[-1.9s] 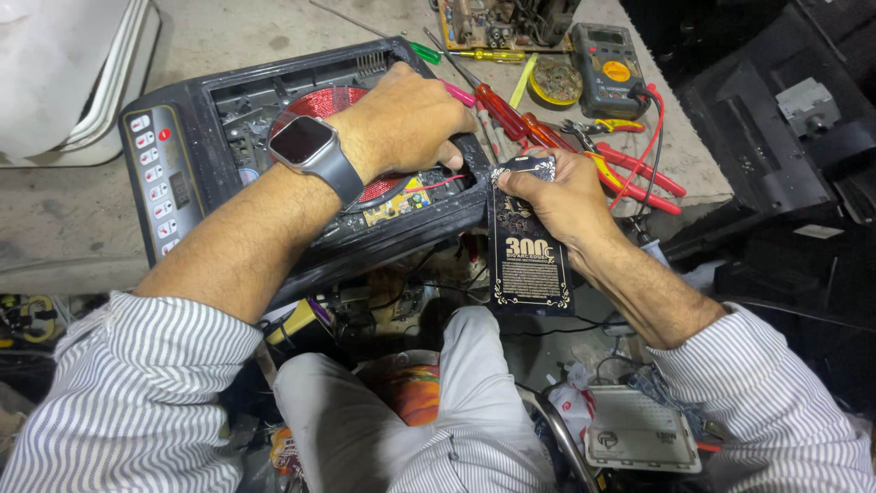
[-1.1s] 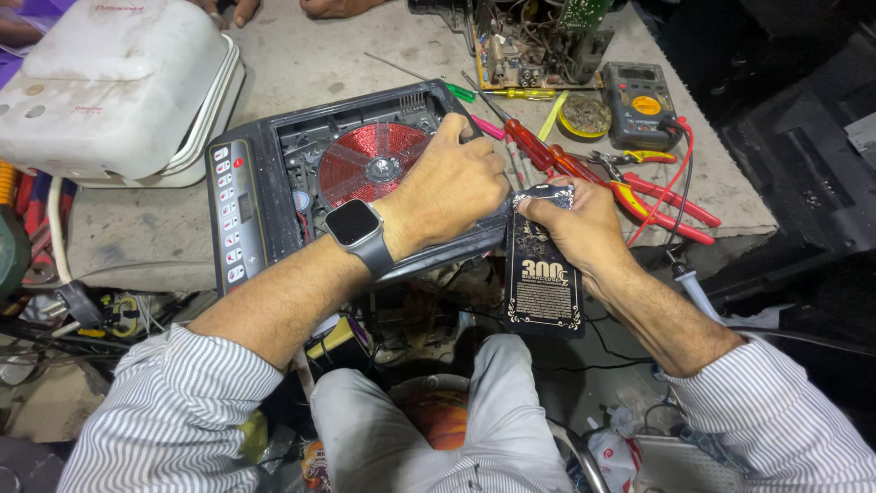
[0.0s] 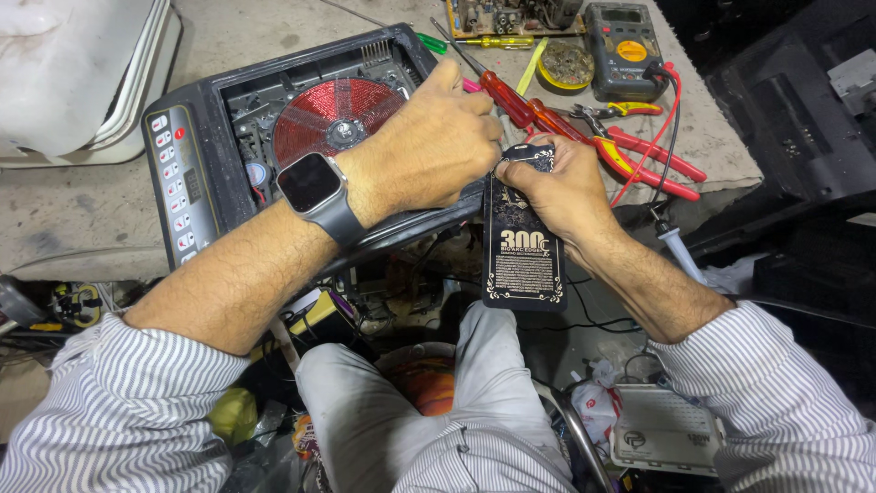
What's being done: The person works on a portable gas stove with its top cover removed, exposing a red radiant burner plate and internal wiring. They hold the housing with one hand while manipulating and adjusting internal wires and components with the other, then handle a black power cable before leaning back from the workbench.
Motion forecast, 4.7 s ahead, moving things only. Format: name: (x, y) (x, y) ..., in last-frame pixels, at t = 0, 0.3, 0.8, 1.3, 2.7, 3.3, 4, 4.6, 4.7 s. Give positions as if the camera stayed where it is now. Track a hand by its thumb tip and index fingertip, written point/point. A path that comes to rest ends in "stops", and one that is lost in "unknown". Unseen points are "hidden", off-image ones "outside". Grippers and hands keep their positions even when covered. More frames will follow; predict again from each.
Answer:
black cooktop with exposed red coil: (322, 157) (322, 157) (322, 157) (322, 157) (322, 157) (314, 158) (310, 153) (302, 157) (300, 158)
black printed screen protector card: (524, 233) (530, 229) (528, 227) (526, 227) (529, 224) (528, 228) (524, 197) (504, 186) (518, 187)
left hand: (456, 167)/(462, 161) (472, 134)/(467, 129) (445, 162)/(430, 144) (467, 159)/(456, 152) (454, 147)/(461, 104) (445, 126)/(462, 89) stops
right hand: (500, 169)/(512, 161) (506, 167)/(514, 158) (504, 163)/(513, 156) (504, 161)/(515, 153) (504, 160)/(515, 150) (506, 161)/(514, 156) (497, 133)/(501, 128) (456, 131)/(464, 123) (466, 137)/(477, 128)

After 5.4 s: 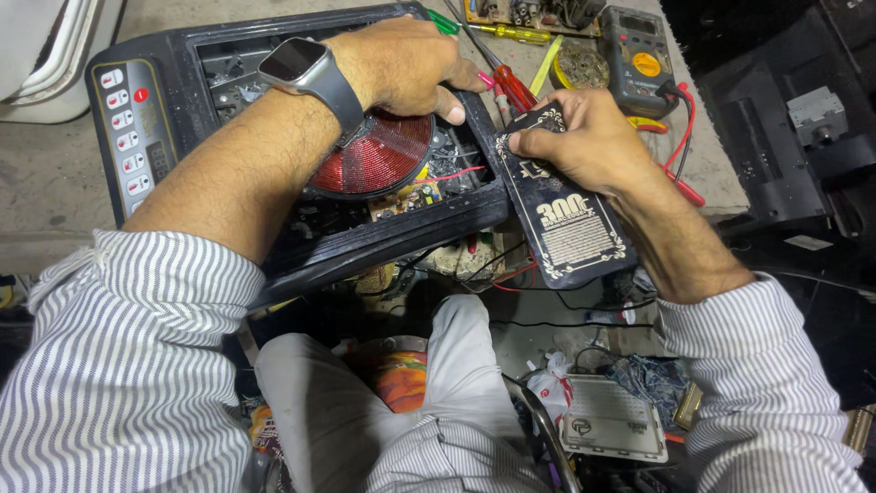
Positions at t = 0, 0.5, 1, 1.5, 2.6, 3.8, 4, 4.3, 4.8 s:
black cooktop with exposed red coil: (294, 148) (295, 148) (328, 166) stops
black printed screen protector card: (561, 199) (574, 197) (603, 197) (589, 224) (573, 180) (562, 162) stops
thick black power cable with plug: hidden hidden hidden hidden (407, 281) (440, 289) (491, 310) (540, 317) (448, 335)
left hand: (457, 121)/(480, 83) (455, 121)/(474, 86) (469, 151)/(495, 120) (476, 159)/(492, 147) (27, 72)/(40, 95) (420, 339)/(415, 323) (360, 339)/(355, 337) (397, 350)/(389, 322) (494, 377)/(490, 361)
right hand: (516, 143)/(521, 128) (524, 128)/(535, 118) (558, 127)/(568, 111) (550, 151)/(558, 140) (601, 106)/(614, 76) (432, 306)/(433, 300) (491, 319)/(482, 328) (573, 303)/(554, 313) (436, 366)/(426, 305)

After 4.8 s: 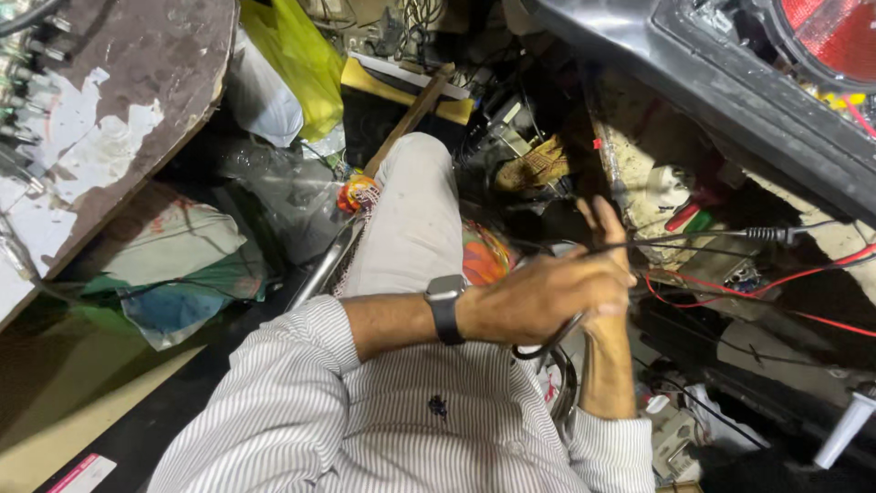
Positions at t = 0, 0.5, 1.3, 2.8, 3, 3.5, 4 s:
black cooktop with exposed red coil: (766, 75) (766, 75) (766, 75) (766, 75) (766, 75) (766, 75) outside
thick black power cable with plug: (602, 251) (671, 341) (623, 289) (752, 295) (743, 292) (753, 322) (752, 352)
left hand: (612, 316)/(621, 303) (541, 286)/(550, 272) (666, 287)/(645, 275) unknown
right hand: (555, 265)/(598, 214) (717, 346)/(649, 310) (563, 295)/(582, 244) (738, 251)/(731, 231) (719, 257)/(719, 234) (735, 262)/(734, 244) (752, 267)/(750, 235)

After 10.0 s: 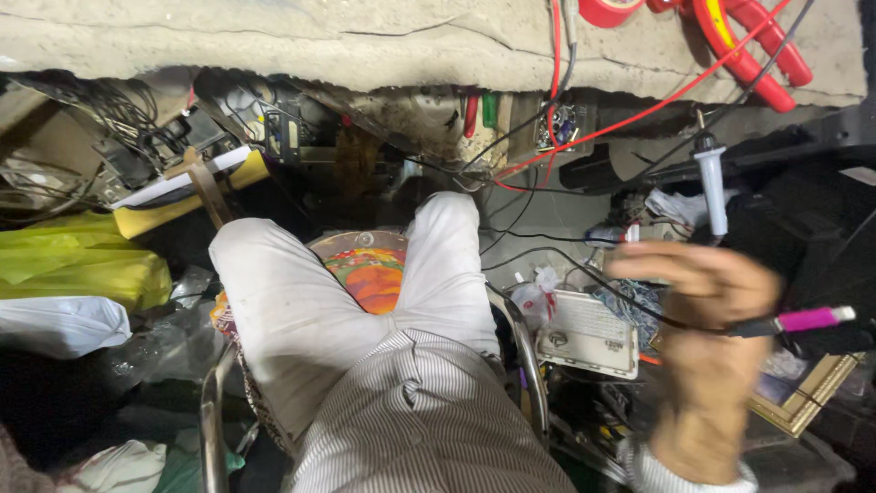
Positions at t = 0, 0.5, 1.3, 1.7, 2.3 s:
thin black cable with pink connector: (671, 320) (450, 258) (504, 255) (487, 238) (472, 176)
right hand: (609, 310)/(612, 263) (440, 269)/(461, 273) (531, 331)/(525, 318) (505, 266)/(502, 247) (447, 195)/(448, 172)

